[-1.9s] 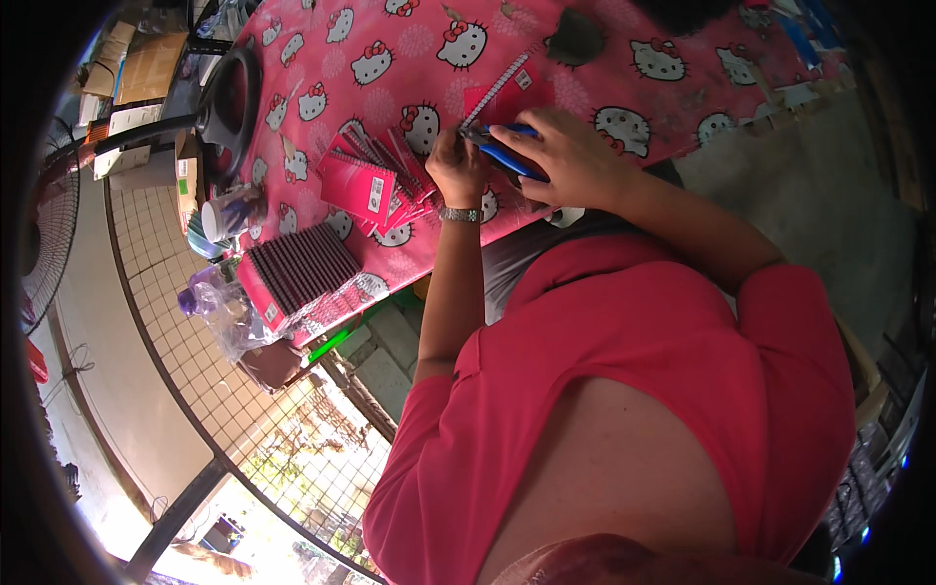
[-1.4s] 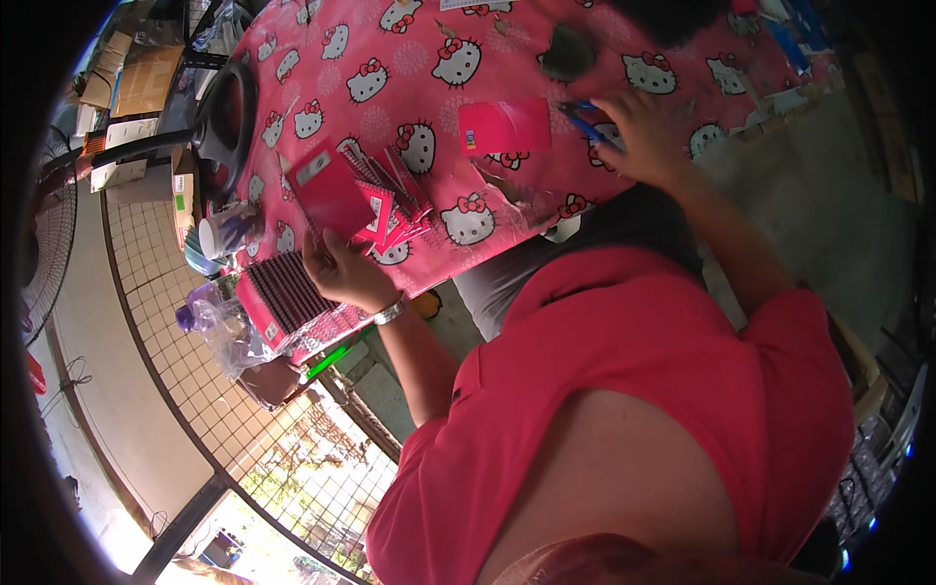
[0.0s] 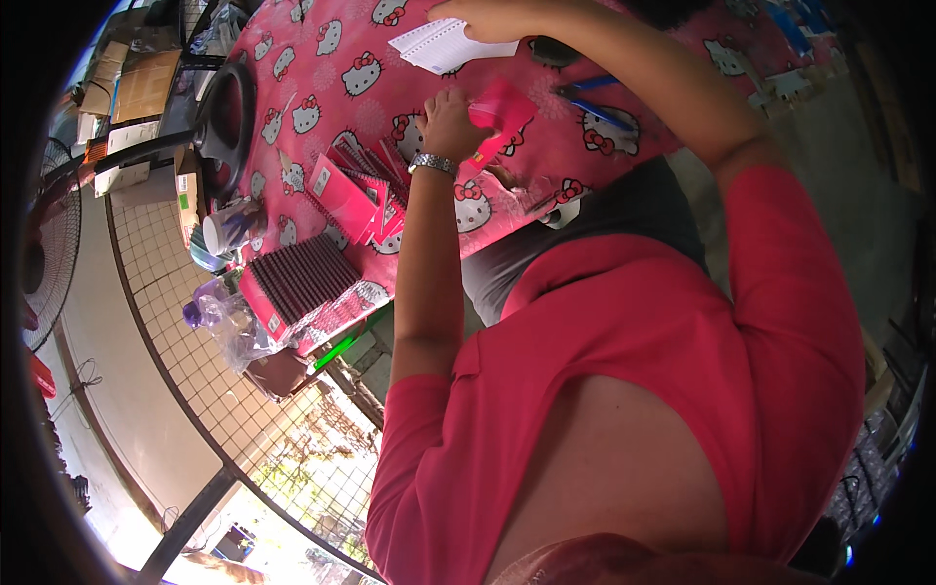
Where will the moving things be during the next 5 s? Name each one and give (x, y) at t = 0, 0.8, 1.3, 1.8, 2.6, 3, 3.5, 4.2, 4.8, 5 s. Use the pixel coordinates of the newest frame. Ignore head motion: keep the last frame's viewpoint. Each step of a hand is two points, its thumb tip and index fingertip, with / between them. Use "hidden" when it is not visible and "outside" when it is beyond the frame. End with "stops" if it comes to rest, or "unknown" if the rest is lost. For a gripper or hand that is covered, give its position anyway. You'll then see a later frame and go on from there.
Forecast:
dark green rubber pad: (553, 51) (553, 51) (553, 51) (553, 51) (553, 51) (553, 51) (553, 51) (553, 51) (535, 102) (531, 104)
pink notebook cover: (500, 116) (490, 138) (514, 120) (502, 123) (480, 138) (482, 143) stops
bundle of white punched pages: (450, 45) (462, 130) (513, 116) (501, 117) (473, 135) (474, 141) (476, 144) (475, 141) (482, 144) (483, 143)
black spiral coil: hidden hidden hidden hidden hidden hidden (532, 128) (530, 129) (557, 142) (560, 138)
left hand: (489, 129)/(469, 96) (471, 135)/(465, 130) (491, 129)/(484, 114) (487, 133)/(477, 112) (535, 127)/(517, 120) (535, 139)/(518, 118) (520, 139)/(516, 126) (526, 138)/(518, 121) (517, 148)/(499, 134) (519, 146)/(494, 132)
right hand: (463, 35)/(444, 30) (514, 165)/(503, 143) (547, 113)/(535, 74) (525, 129)/(517, 97) outside (557, 118)/(538, 106) (543, 128)/(531, 120) (530, 132)/(523, 108) (553, 126)/(521, 121) (550, 120)/(514, 118)

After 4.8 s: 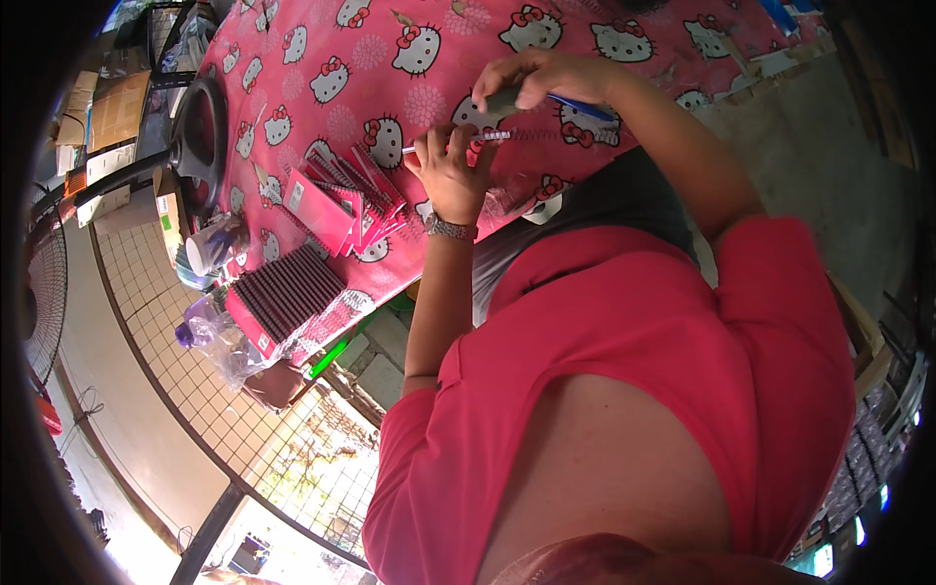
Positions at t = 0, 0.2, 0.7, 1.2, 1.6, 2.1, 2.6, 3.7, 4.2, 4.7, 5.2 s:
blue-handled pliers: (576, 104) (576, 104) (576, 104) (576, 104) (558, 102) (478, 179) (461, 170) (524, 71) stops
dark green rubber pad: (505, 99) (501, 103) (477, 119) (531, 29) stops
pink notebook cover: (456, 145) (457, 144) (447, 147) (471, 116) (467, 107) (469, 102) (463, 101) hidden hidden hidden hidden
bundle of white punched pages: (455, 142) (456, 141) (444, 137) (466, 110) (462, 102) (463, 95) (456, 95) hidden hidden hidden hidden
black spiral coil: (534, 135) (537, 131) (455, 136) (469, 107) (462, 100) (463, 93) (456, 94) hidden hidden hidden hidden
bunch of pink spiral notebooks: (354, 199) (354, 199) (354, 199) (354, 199) (354, 199) (354, 199) (354, 199) (335, 219) (350, 191) (348, 193) (362, 178)
left hand: (492, 143)/(472, 131) (494, 141)/(467, 129) (477, 141)/(442, 128) (444, 130)/(432, 129) (446, 128)/(425, 122) (444, 133)/(427, 127) (440, 132)/(431, 131) (274, 203)/(266, 201) (329, 136)/(287, 136) (410, 110)/(373, 84) (466, 102)/(440, 69)
right hand: (527, 121)/(493, 118) (523, 116)/(486, 115) (501, 133)/(469, 131) (529, 39)/(518, 5) (584, 118)/(581, 72) (519, 199)/(484, 146) (506, 191)/(470, 139) (471, 116)/(439, 86) (338, 182)/(354, 181) (344, 192)/(349, 173) (347, 178)/(349, 153)

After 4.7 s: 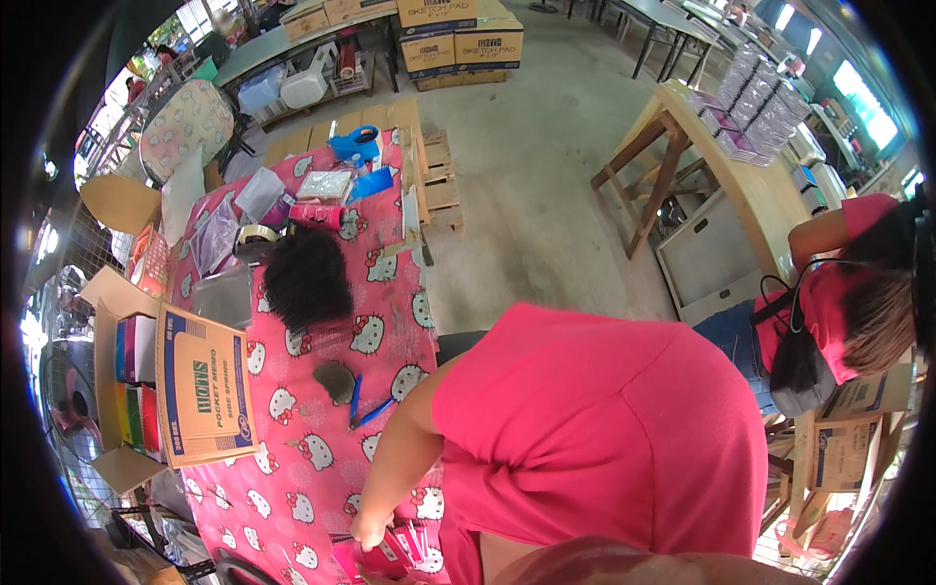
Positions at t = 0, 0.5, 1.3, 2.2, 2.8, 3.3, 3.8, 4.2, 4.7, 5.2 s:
bunch of pink spiral notebooks: (386, 551) (382, 537) (379, 537) (357, 512) (383, 379) (401, 360) (417, 362) (402, 385) outside outside
left hand: (350, 482)/(320, 488) (363, 451)/(335, 450) (365, 447)/(342, 441) (365, 445)/(347, 437) (388, 398)/(380, 381) (418, 392)/(374, 359) (433, 389)/(389, 353) (435, 409)/(389, 383) outside outside
right hand: (382, 552)/(374, 542) (373, 544)/(359, 533) (379, 540)/(352, 525) (363, 523)/(322, 501) (417, 392)/(386, 334) (428, 388)/(406, 319) (437, 386)/(413, 326) (436, 407)/(393, 361) outside outside

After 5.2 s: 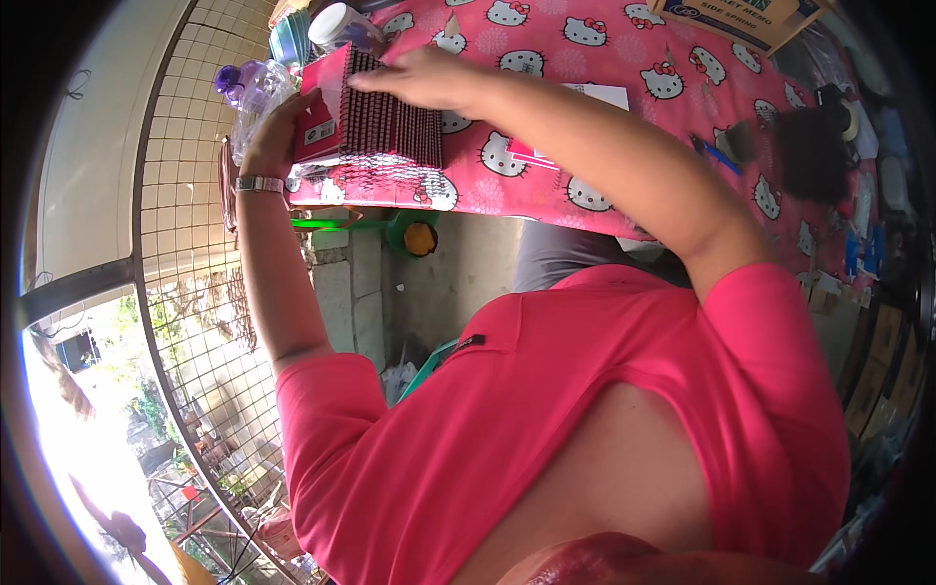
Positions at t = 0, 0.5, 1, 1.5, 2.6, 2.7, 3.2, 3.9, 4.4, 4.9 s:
blue-handled pliers: (714, 155) (714, 155) (714, 155) (714, 155) (714, 155) (714, 155) (706, 168) (359, 110) stops
few pink spiral notebooks: (563, 124) (571, 124) (548, 136) (717, 236) (311, 91) (312, 89) (314, 100) stops
left hand: (312, 91)/(321, 93) (487, 75)/(492, 51) (539, 106)/(537, 112) (702, 239)/(712, 195) (296, 101)/(305, 70) (299, 98)/(302, 69) (293, 110)/(296, 77) (334, 148)/(328, 162) (328, 156)/(331, 160) (340, 161)/(340, 156)
right hand: (359, 86)/(391, 83) (627, 108)/(638, 114) (556, 136)/(588, 108) (705, 246)/(728, 241) (293, 144)/(349, 71) (291, 149)/(346, 76) (697, 204)/(711, 154) (403, 85)/(370, 74) (389, 94)/(377, 87) (375, 97)/(371, 89)

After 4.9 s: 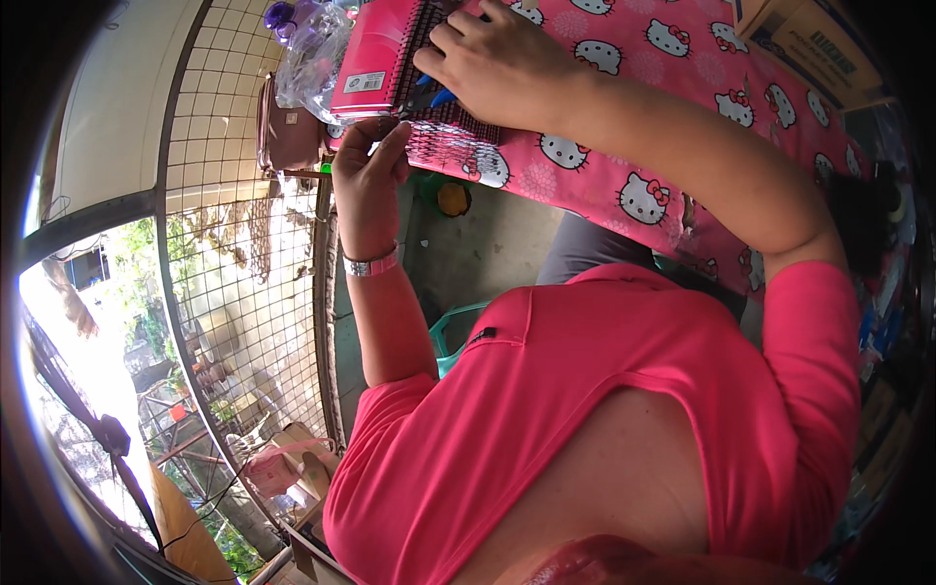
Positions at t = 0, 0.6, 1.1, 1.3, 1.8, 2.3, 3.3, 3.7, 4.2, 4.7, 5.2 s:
blue-handled pliers: (433, 92) (438, 99) (448, 106) (464, 99) (451, 104) (453, 108) (465, 108) (466, 113) (475, 115) (485, 106) (493, 109)
left hand: (398, 129)/(399, 123) (403, 134)/(402, 123) (409, 136)/(408, 128) (407, 134)/(401, 130) (425, 135)/(416, 130) (424, 136)/(414, 130) (430, 138)/(426, 133) stops
right hand: (447, 70)/(443, 61) (466, 80)/(470, 75) (474, 86)/(479, 81) (478, 73)/(481, 69) (473, 83)/(475, 78) (467, 84)/(475, 81) (487, 93)/(488, 92) (483, 98)/(485, 96) (478, 94)/(474, 86) (486, 90)/(491, 91) (493, 94)/(490, 88)

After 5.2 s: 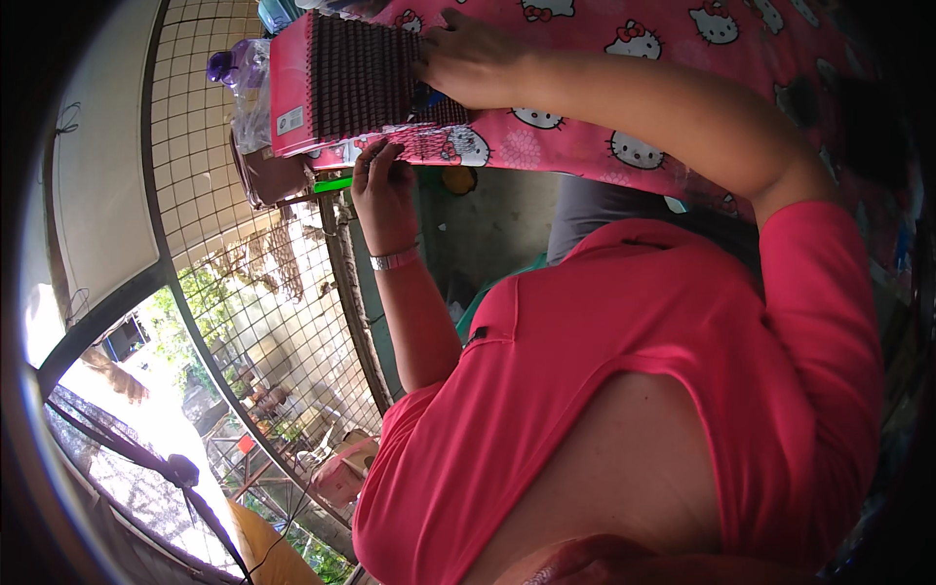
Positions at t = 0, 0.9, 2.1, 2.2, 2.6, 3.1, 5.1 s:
blue-handled pliers: (430, 98) (442, 99) (458, 99) (455, 106) (462, 108) (457, 118) (477, 114)
left hand: (394, 146)/(389, 141) (414, 139)/(407, 139) (431, 139)/(422, 134) (435, 140)/(426, 134) (432, 143)/(425, 139) (450, 139)/(437, 139) (470, 138)/(452, 134)
right hand: (439, 77)/(435, 72) (452, 77)/(453, 73) (468, 81)/(470, 77) (461, 83)/(460, 78) (464, 86)/(468, 83) (466, 95)/(472, 94) (489, 92)/(494, 89)

